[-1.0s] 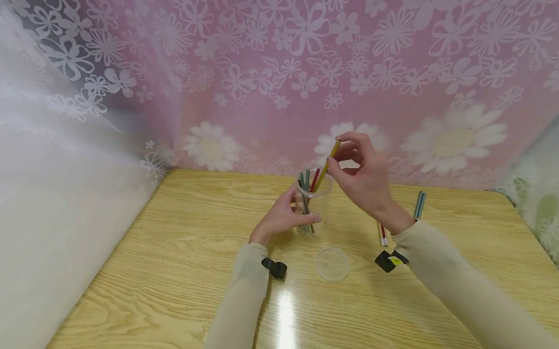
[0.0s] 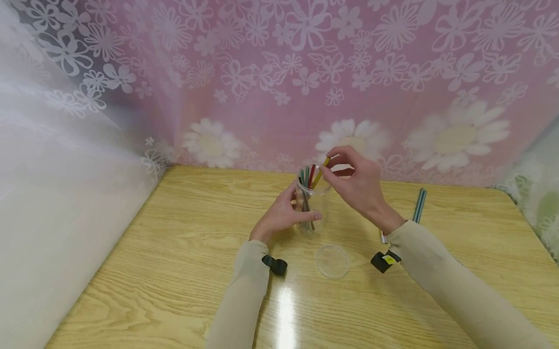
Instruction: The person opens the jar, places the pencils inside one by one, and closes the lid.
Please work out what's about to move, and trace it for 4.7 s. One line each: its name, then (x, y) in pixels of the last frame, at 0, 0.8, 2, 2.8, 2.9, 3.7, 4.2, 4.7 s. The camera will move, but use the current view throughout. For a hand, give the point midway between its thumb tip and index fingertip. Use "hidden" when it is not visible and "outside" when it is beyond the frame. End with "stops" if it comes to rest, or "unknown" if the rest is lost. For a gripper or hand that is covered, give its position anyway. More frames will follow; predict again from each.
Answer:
right hand: (329, 163) (322, 174) (323, 170) (371, 177) (381, 180) (426, 198) stops

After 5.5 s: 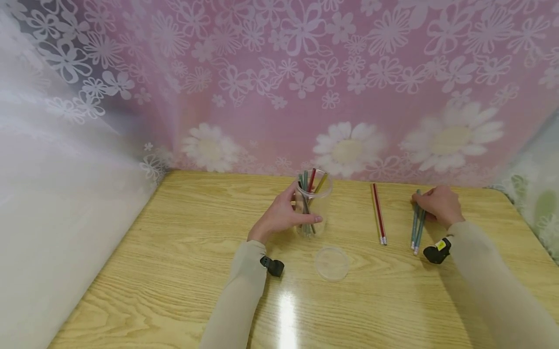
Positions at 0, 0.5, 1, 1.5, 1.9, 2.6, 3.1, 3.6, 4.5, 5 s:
teal pencil: (415, 219) (419, 218) (414, 211) (413, 187) (415, 170) (398, 154) (375, 154) (351, 161) (329, 178) (325, 181)
right hand: (418, 203) (423, 190) (426, 184) (445, 163) (458, 148) (450, 134) (417, 135) (382, 144) (352, 160) (347, 163)

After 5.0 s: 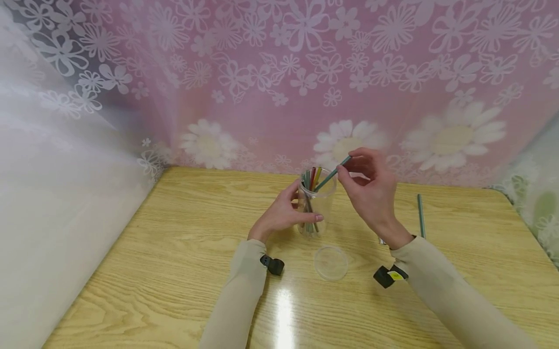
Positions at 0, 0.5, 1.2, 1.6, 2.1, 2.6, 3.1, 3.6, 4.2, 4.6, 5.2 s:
teal pencil: (327, 180) (321, 187) (319, 191) (319, 192) (319, 197) stops
teal pencil: (422, 223) (422, 223) (422, 223) (422, 223) (422, 223) (422, 223) (422, 223) (422, 223) (422, 231) (430, 235) (429, 230)
right hand: (349, 162) (340, 168) (335, 172) (334, 177) (338, 174) (368, 177) (408, 185) (424, 199) (424, 202) (426, 202) (431, 199)

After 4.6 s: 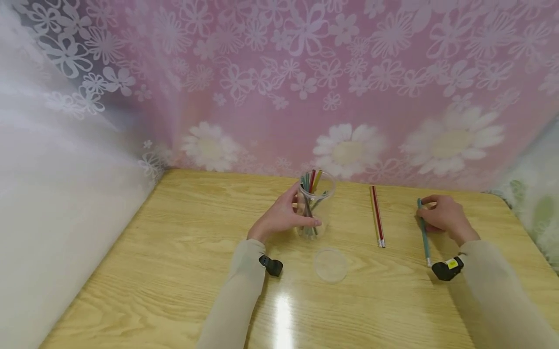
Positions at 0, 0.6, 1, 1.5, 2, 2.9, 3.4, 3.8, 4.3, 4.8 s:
teal pencil: (425, 233) (425, 230) (420, 216) (416, 188) (410, 164) (378, 134) (348, 144) (342, 154) (336, 170) (326, 182)
right hand: (424, 206) (429, 202) (433, 186) (436, 162) (436, 139) (411, 107) (368, 118) (356, 126) (350, 144) (341, 164)

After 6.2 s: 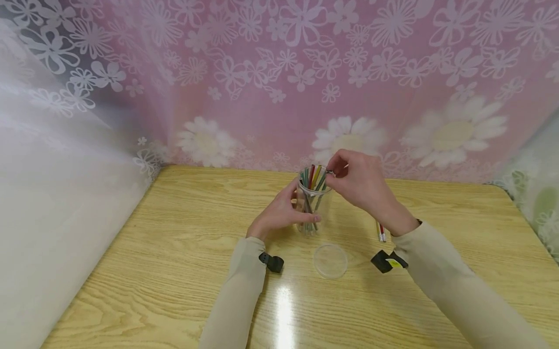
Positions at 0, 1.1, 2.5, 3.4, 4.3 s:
red pencil: (383, 231) (383, 231) (383, 231) (381, 213) (395, 203)
right hand: (334, 174) (335, 173) (389, 194) (383, 192) (406, 171)

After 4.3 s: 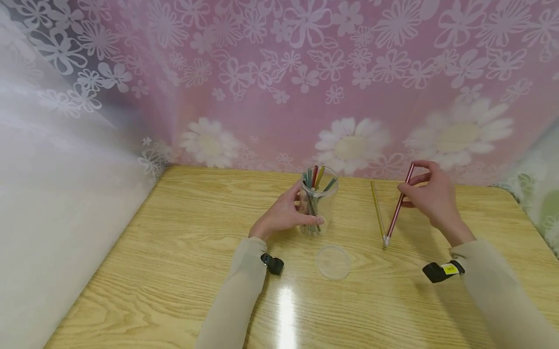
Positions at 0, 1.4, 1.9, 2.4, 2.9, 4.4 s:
red pencil: (399, 205) (420, 142) (391, 141) (360, 161) (347, 177) (329, 196)
right hand: (410, 172) (455, 120) (415, 118) (367, 137) (353, 154) (332, 178)

